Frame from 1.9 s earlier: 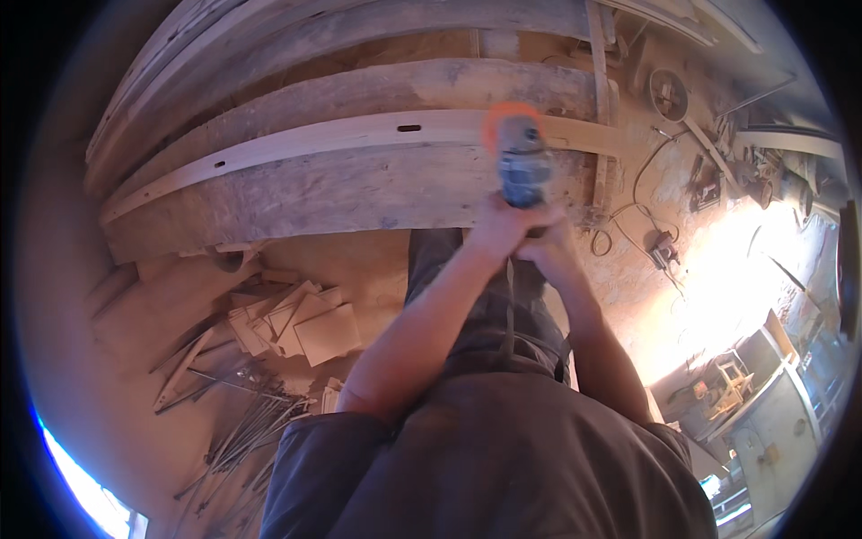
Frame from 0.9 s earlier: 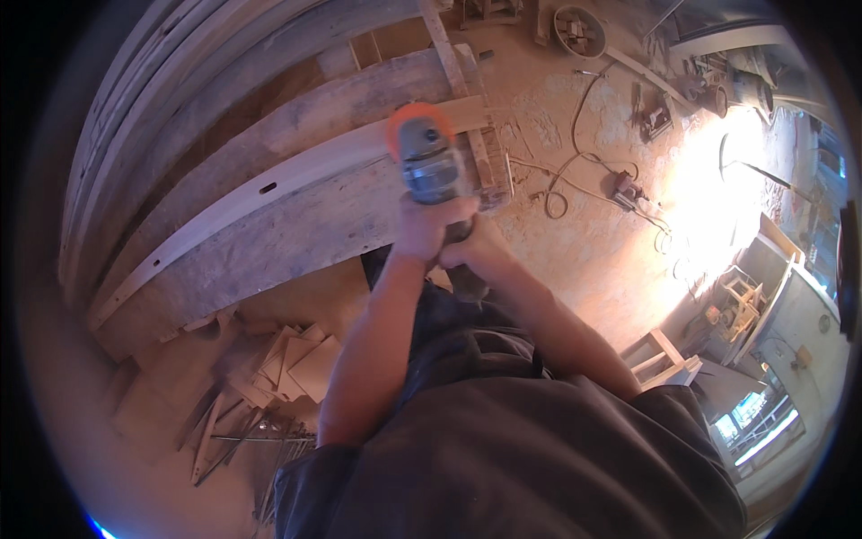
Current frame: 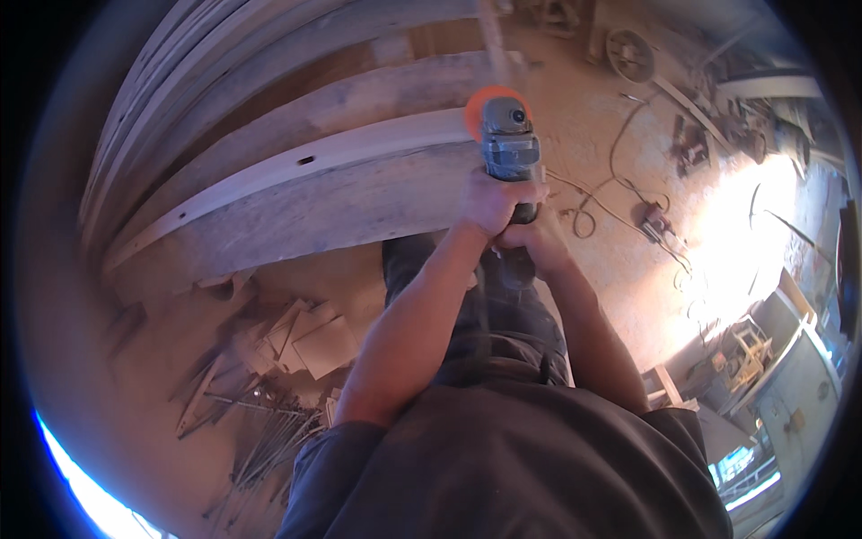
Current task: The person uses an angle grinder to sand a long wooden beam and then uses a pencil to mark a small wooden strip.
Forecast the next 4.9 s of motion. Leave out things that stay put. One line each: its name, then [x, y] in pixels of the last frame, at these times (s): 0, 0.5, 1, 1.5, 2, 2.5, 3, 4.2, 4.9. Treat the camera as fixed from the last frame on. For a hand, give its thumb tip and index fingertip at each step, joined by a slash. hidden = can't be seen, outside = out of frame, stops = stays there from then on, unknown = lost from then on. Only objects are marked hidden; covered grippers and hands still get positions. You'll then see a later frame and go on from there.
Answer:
angle grinder with orange disc: [512, 164] [312, 194] [236, 226] [374, 205] [447, 193] [506, 177] [458, 163] [262, 226] [265, 214]
left hand: [542, 188]/[532, 175] [330, 206]/[332, 197] [248, 223]/[257, 222] [396, 226]/[393, 216] [474, 216]/[471, 210] [538, 202]/[530, 190] [479, 184]/[474, 176] [276, 235]/[281, 227] [272, 234]/[283, 222]
right hand: [503, 238]/[500, 221] [327, 261]/[339, 235] [253, 274]/[264, 240] [381, 281]/[387, 262] [447, 268]/[449, 246] [496, 249]/[496, 228] [451, 237]/[449, 224] [275, 278]/[289, 247] [266, 273]/[272, 258]

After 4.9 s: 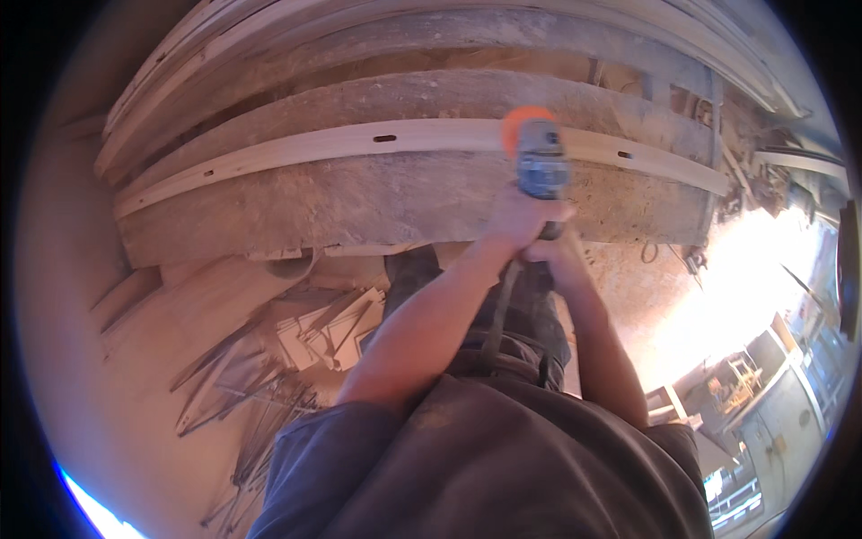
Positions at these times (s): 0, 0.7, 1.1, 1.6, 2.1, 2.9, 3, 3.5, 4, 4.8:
angle grinder with orange disc: [543, 183] [253, 201] [386, 201] [583, 211] [283, 197] [511, 188] [577, 197] [721, 236] [693, 260] [553, 217]
left hand: [567, 209]/[554, 199] [267, 197]/[276, 193] [412, 215]/[411, 208] [600, 237]/[584, 225] [302, 198]/[315, 194] [534, 211]/[530, 206] [595, 221]/[585, 211] [393, 151]/[392, 110] [601, 192]/[615, 159] [565, 244]/[556, 237]
right hand: [528, 252]/[525, 235] [270, 247]/[284, 212] [397, 268]/[407, 234] [557, 267]/[549, 254] [294, 250]/[307, 223] [509, 254]/[512, 225] [565, 257]/[565, 239] [707, 247]/[695, 246] [677, 283]/[670, 264] [530, 274]/[524, 253]

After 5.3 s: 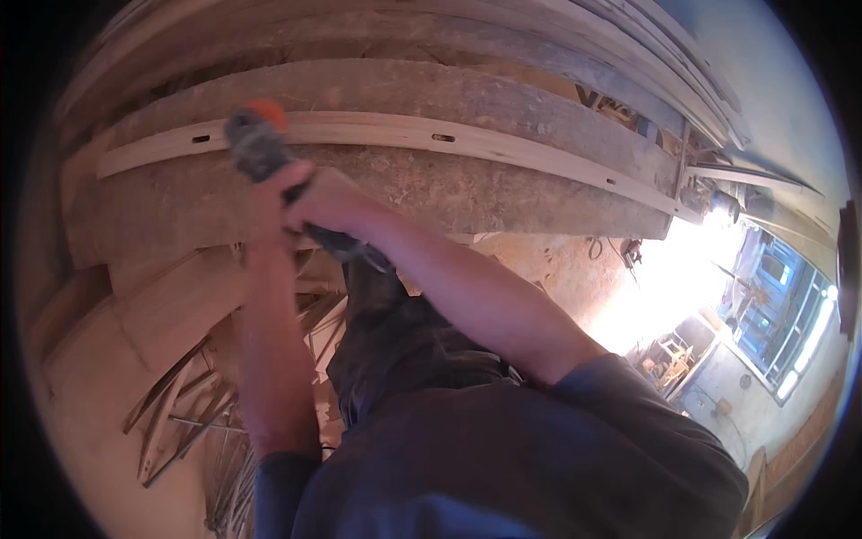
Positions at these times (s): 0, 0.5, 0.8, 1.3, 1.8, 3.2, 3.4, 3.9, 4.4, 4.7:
angle grinder with orange disc: [276, 167] [416, 182] [538, 202] [413, 209] [385, 187] [642, 235] [651, 242] [495, 228] [468, 231] [245, 256]
long wooden beam with mortise slots: [434, 136] [434, 136] [434, 136] [434, 136] [434, 136] [463, 145] [492, 160] [489, 170] stops
left hand: [306, 171]/[309, 167] [450, 206]/[443, 202] [547, 230]/[527, 225] [448, 236]/[438, 229] [427, 211]/[421, 212] [315, 142]/[320, 106] [367, 172]/[375, 133] [512, 238]/[504, 235] [488, 253]/[481, 243] [271, 250]/[279, 246]
right hand: [298, 228]/[297, 210] [421, 247]/[419, 229] [517, 260]/[512, 246] [416, 277]/[412, 259] [396, 253]/[396, 236] [627, 245]/[618, 242] [637, 252]/[628, 249] [493, 282]/[488, 258] [460, 300]/[454, 282] [287, 306]/[291, 270]

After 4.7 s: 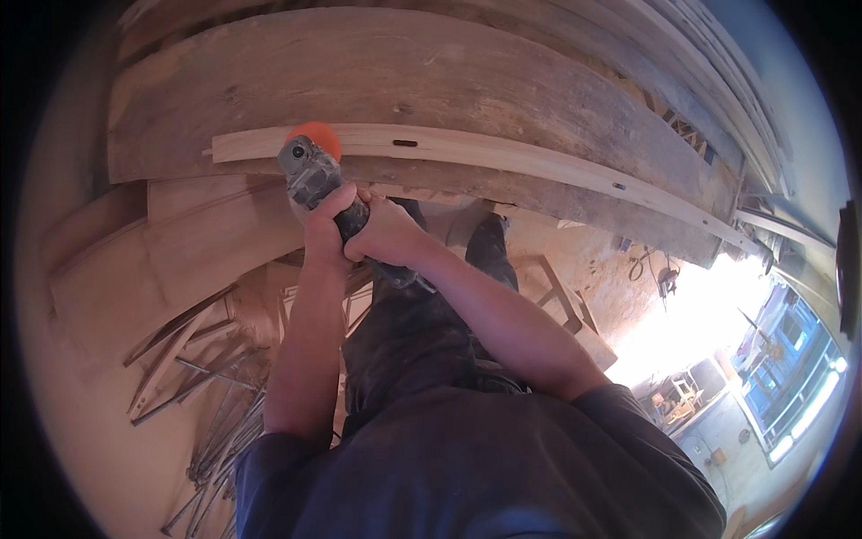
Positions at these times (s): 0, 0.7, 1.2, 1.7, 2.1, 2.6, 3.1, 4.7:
angle grinder with orange disc: [326, 194] [392, 193] [270, 174] [241, 174] [283, 176] [358, 188] [539, 207] [406, 198]
left hand: [359, 190]/[366, 189] [417, 207]/[418, 205] [290, 170]/[296, 172] [255, 172]/[262, 175] [294, 178]/[299, 181] [383, 193]/[383, 193] [568, 231]/[559, 223] [436, 211]/[435, 207]
right hand: [363, 254]/[369, 220] [411, 265]/[413, 243] [303, 229]/[304, 204] [270, 228]/[268, 211] [311, 241]/[311, 214] [377, 254]/[380, 221] [531, 274]/[530, 252] [420, 268]/[425, 235]

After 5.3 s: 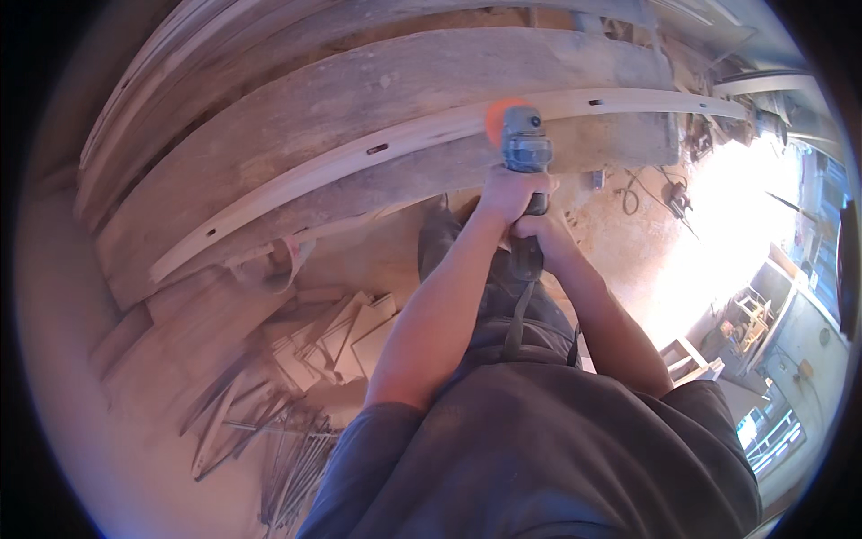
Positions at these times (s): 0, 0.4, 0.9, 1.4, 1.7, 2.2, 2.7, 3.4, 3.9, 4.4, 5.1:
angle grinder with orange disc: [528, 167] [448, 171] [641, 138] [743, 152] [727, 186] [613, 170] [540, 141] [668, 131] [680, 130] [655, 130] [412, 170]
long wooden beam with mortise slots: [492, 115] [492, 115] [492, 115] [516, 113] [457, 122] [418, 128] [388, 139] stops
left hand: [545, 185]/[534, 180] [480, 173]/[480, 176] [635, 147]/[625, 139] [574, 121]/[583, 86] [473, 124]/[474, 98] [374, 154]/[372, 123] [572, 146]/[565, 144] [691, 149]/[680, 145] [701, 151]/[691, 145] [678, 147]/[668, 141] [434, 155]/[441, 154]
right hand: [508, 233]/[503, 223] [475, 232]/[467, 202] [653, 182]/[642, 169] [738, 154]/[730, 154] [721, 200]/[712, 195] [613, 221]/[604, 206] [565, 198]/[547, 174] [680, 179]/[669, 170] [686, 177]/[678, 169] [661, 182]/[651, 173] [456, 213]/[444, 193]

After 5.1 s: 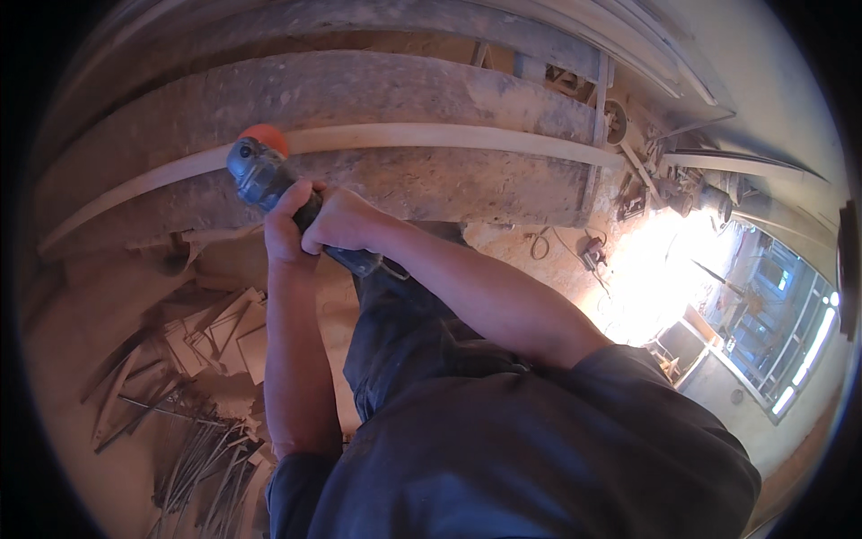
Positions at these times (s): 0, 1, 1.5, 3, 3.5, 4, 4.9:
angle grinder with orange disc: [283, 197] [544, 196] [627, 211] [310, 200] [363, 202] [303, 196] [185, 232]
left hand: [306, 185]/[315, 184] [572, 212]/[565, 209] [635, 225]/[623, 221] [329, 215]/[324, 209] [392, 222]/[386, 205] [324, 218]/[322, 209] [190, 250]/[197, 235]
right hand: [313, 248]/[313, 223] [550, 251]/[541, 231] [614, 245]/[608, 236] [306, 274]/[308, 253] [367, 276]/[365, 255] [295, 267]/[296, 247] [182, 296]/[192, 278]

